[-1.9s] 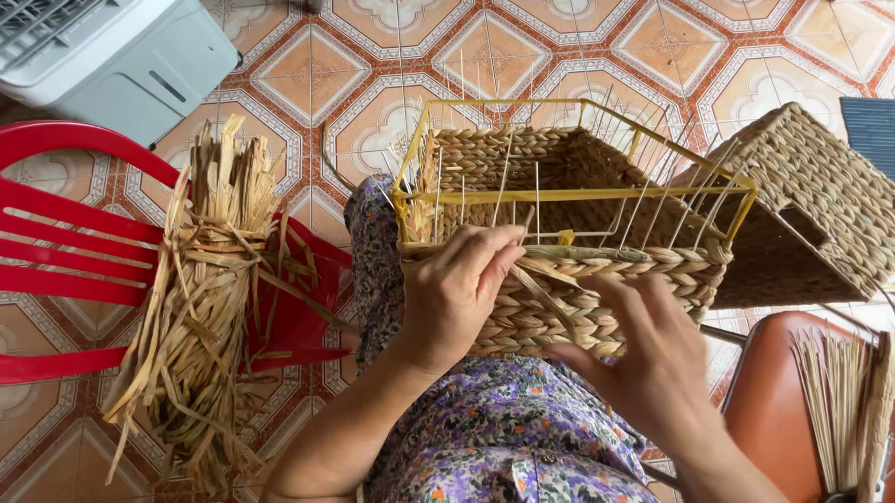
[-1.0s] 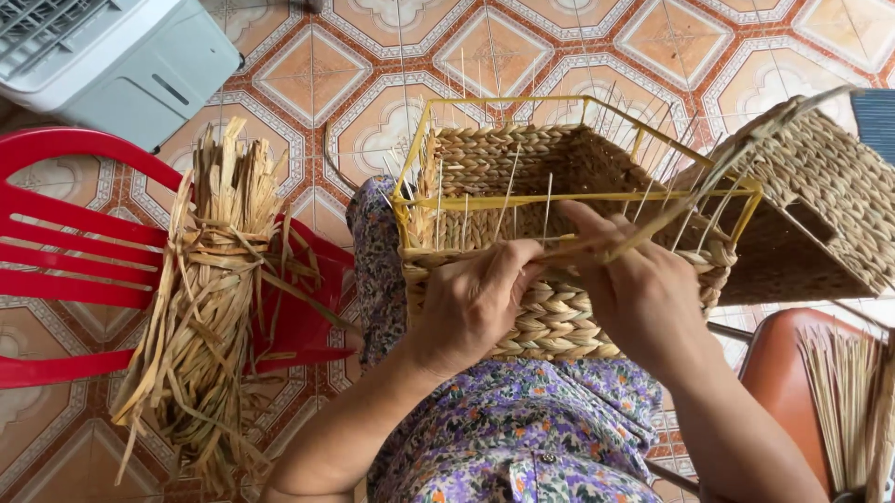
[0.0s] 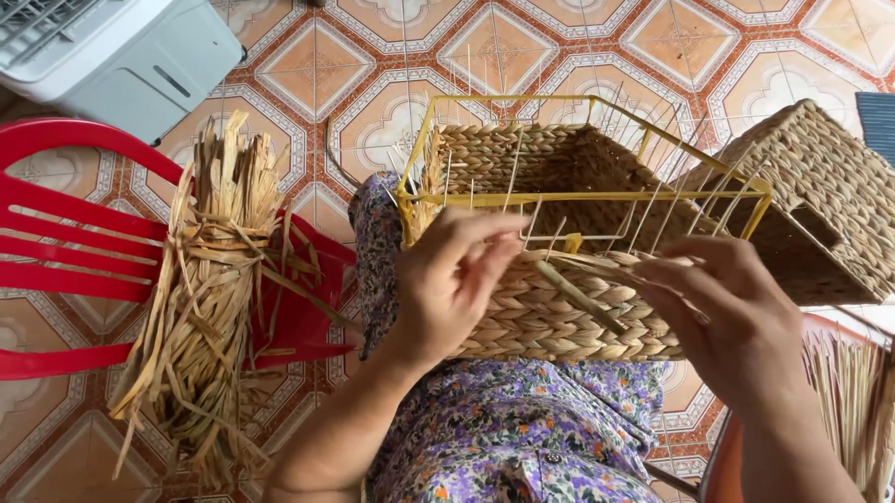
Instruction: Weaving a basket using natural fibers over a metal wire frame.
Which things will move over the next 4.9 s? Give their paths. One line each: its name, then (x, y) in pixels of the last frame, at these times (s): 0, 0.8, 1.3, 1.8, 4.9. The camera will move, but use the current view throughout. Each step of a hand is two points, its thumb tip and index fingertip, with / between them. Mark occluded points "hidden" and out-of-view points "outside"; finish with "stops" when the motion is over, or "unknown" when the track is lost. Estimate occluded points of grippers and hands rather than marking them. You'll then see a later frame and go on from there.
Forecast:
partly woven basket on yellow wire frame: (566, 231) (556, 230) (563, 230) (563, 229) (569, 257)
greenish-tan dried fiber strand: (615, 274) (581, 267) (581, 267) (583, 284) hidden
left hand: (516, 241)/(518, 227) (552, 275)/(543, 256) (565, 263)/(558, 252) (534, 277)/(555, 254) (420, 408)/(439, 407)
right hand: (640, 293)/(643, 271) (591, 266)/(590, 249) (589, 253)/(593, 241) (613, 253)/(613, 253) (692, 364)/(689, 292)

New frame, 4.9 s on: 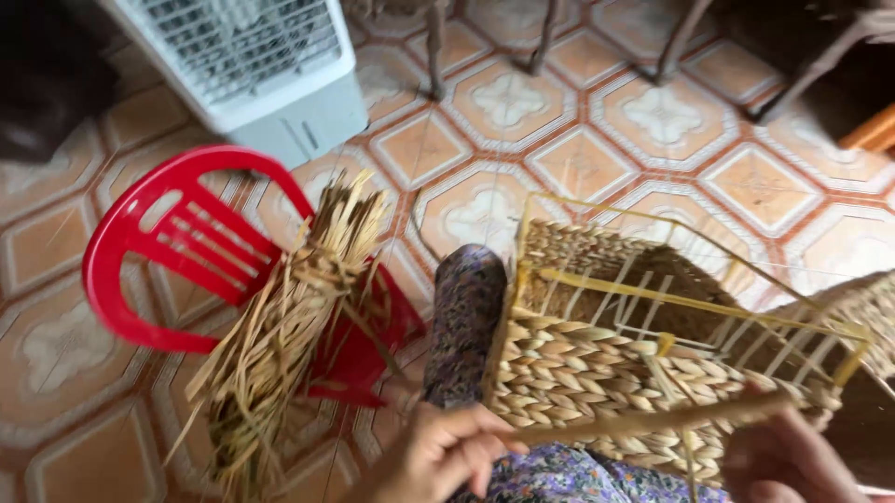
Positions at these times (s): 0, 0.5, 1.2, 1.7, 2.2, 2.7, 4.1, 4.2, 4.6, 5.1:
partly woven basket on yellow wire frame: (650, 342) (650, 342) (654, 307) (647, 304) stops
long brown dried fiber strand: (650, 419) outside (717, 375) (690, 405) (743, 416) (691, 415) (697, 358) (697, 357) (686, 360) (707, 402)
left hand: (490, 439)/(507, 443) (608, 431)/(619, 416) (634, 358)/(649, 323) (639, 348)/(649, 317) (639, 335)/(649, 306) (641, 334)/(647, 302) (651, 318)/(644, 314) stops

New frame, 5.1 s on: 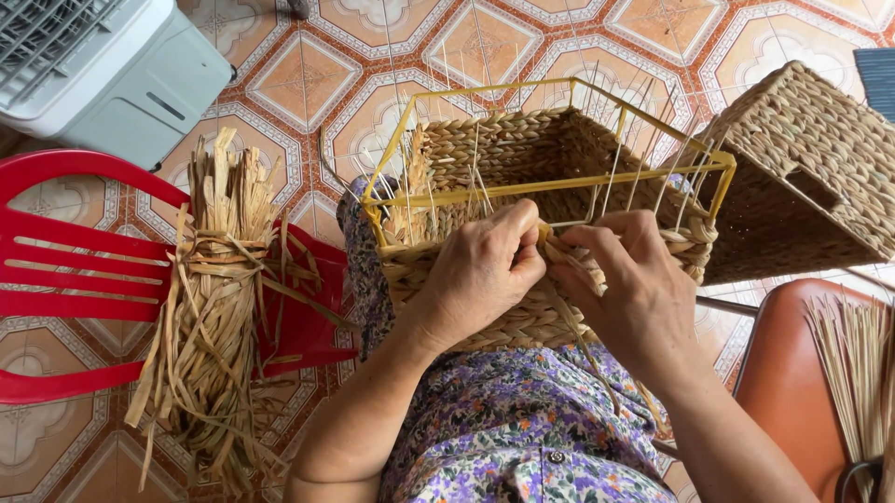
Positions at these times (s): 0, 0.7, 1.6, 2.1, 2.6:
long brown dried fiber strand: (601, 314) (646, 315) (714, 235) (698, 259) (640, 247)
left hand: (533, 243)/(520, 239) (496, 266)/(504, 255) (561, 237)/(566, 225) (566, 250)/(564, 235) (588, 260)/(602, 234)
right hand: (555, 267)/(575, 238) (604, 260)/(631, 252) (613, 340)/(619, 319) (580, 260)/(586, 249) (625, 260)/(638, 237)

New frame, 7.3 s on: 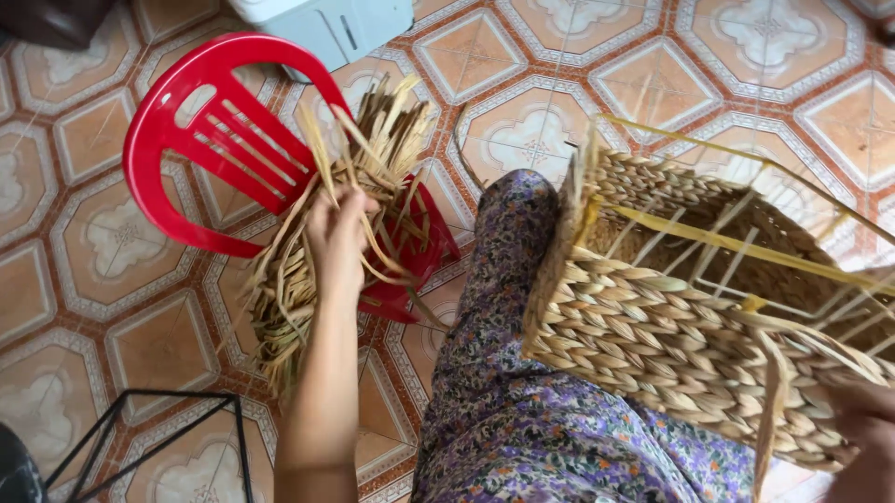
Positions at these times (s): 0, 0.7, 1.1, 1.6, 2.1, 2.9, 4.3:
partly woven basket on yellow wire frame: (713, 300) (761, 293) (761, 293) (761, 293) (761, 293) (761, 293) (762, 285)
long pale tan dried fiber strand: (336, 189) (722, 368) (714, 352) (715, 356) (733, 369) (775, 390) (882, 377)
left hand: (360, 200)/(361, 199) (598, 365)/(605, 373) (665, 365)/(678, 366) (668, 383)/(677, 387) (688, 401)/(701, 383) (767, 425)/(767, 410) (731, 354)/(762, 355)
right hand: (812, 441)/(786, 380) (759, 351)/(726, 316) (694, 382)/(739, 320) (757, 371)/(757, 355) (745, 375)/(774, 364) (811, 409)/(814, 378) (806, 355)/(811, 315)

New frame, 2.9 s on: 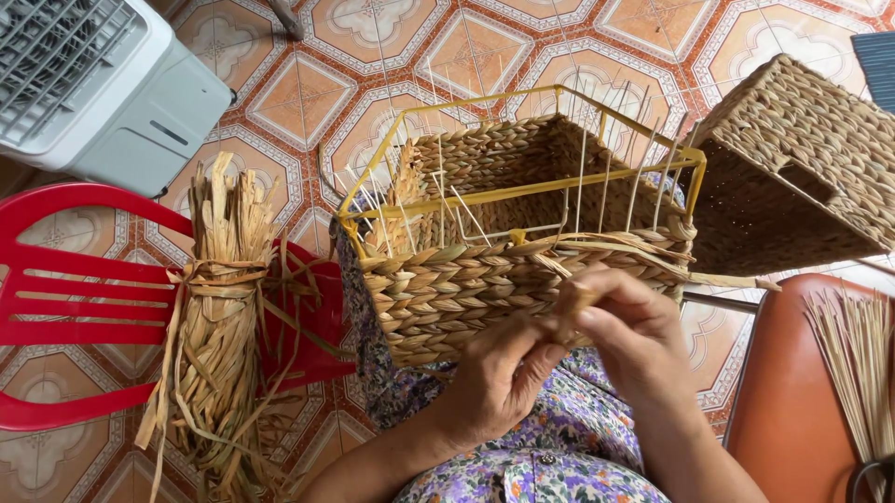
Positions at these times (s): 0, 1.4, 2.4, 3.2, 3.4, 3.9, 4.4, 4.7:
long pale tan dried fiber strand: (566, 310) (628, 260) (674, 263) (690, 151) (719, 207) (652, 241) (687, 256) (659, 244)
left hand: (563, 347)/(564, 332) (531, 294)/(540, 287) (556, 265)/(558, 228) (552, 244)/(547, 240) (558, 241)/(551, 240) (585, 244)/(592, 227) (585, 242)/(578, 222) (588, 244)/(589, 243)
right hand: (600, 310)/(594, 283) (570, 270)/(562, 234) (626, 276)/(634, 265) (596, 225)/(597, 207) (643, 254)/(627, 256) (649, 247)/(670, 238) (624, 301)/(634, 274) (686, 256)/(673, 225)

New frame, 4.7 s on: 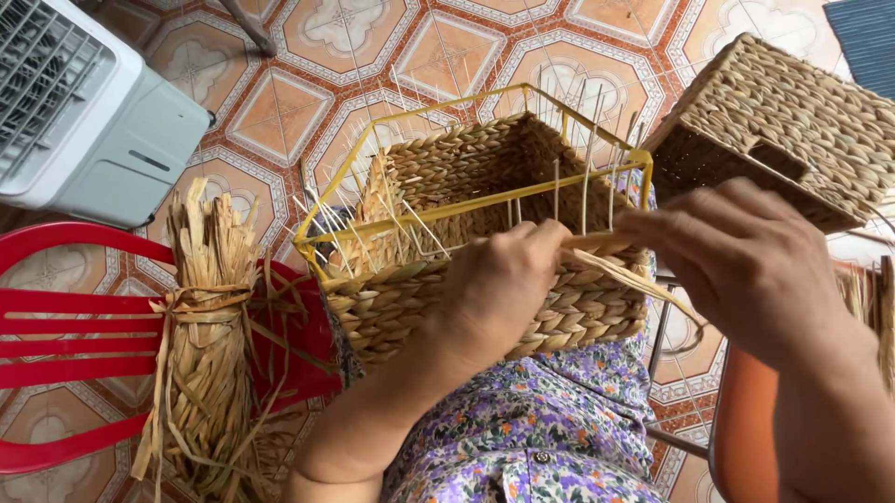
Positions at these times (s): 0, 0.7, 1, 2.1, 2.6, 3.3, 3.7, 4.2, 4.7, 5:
long pale tan dried fiber strand: (622, 240) (673, 229) (607, 244) (580, 195) (712, 194) (662, 226) (653, 233) (630, 260) (709, 250) (712, 233)
left hand: (556, 245)/(558, 243) (549, 242)/(543, 237) (571, 249)/(579, 225) (558, 246)/(557, 236) (568, 240)/(569, 224) (588, 241)/(588, 234) (559, 239)/(556, 224) (623, 276)/(629, 244) (592, 238)/(597, 233) (587, 226)/(586, 224)
right hand: (648, 251)/(631, 222) (572, 283)/(577, 271) (618, 263)/(635, 242) (591, 237)/(597, 183) (647, 225)/(647, 207) (657, 245)/(659, 211) (684, 237)/(697, 216) (651, 280)/(654, 255) (618, 237)/(627, 207) (623, 263)/(625, 243)

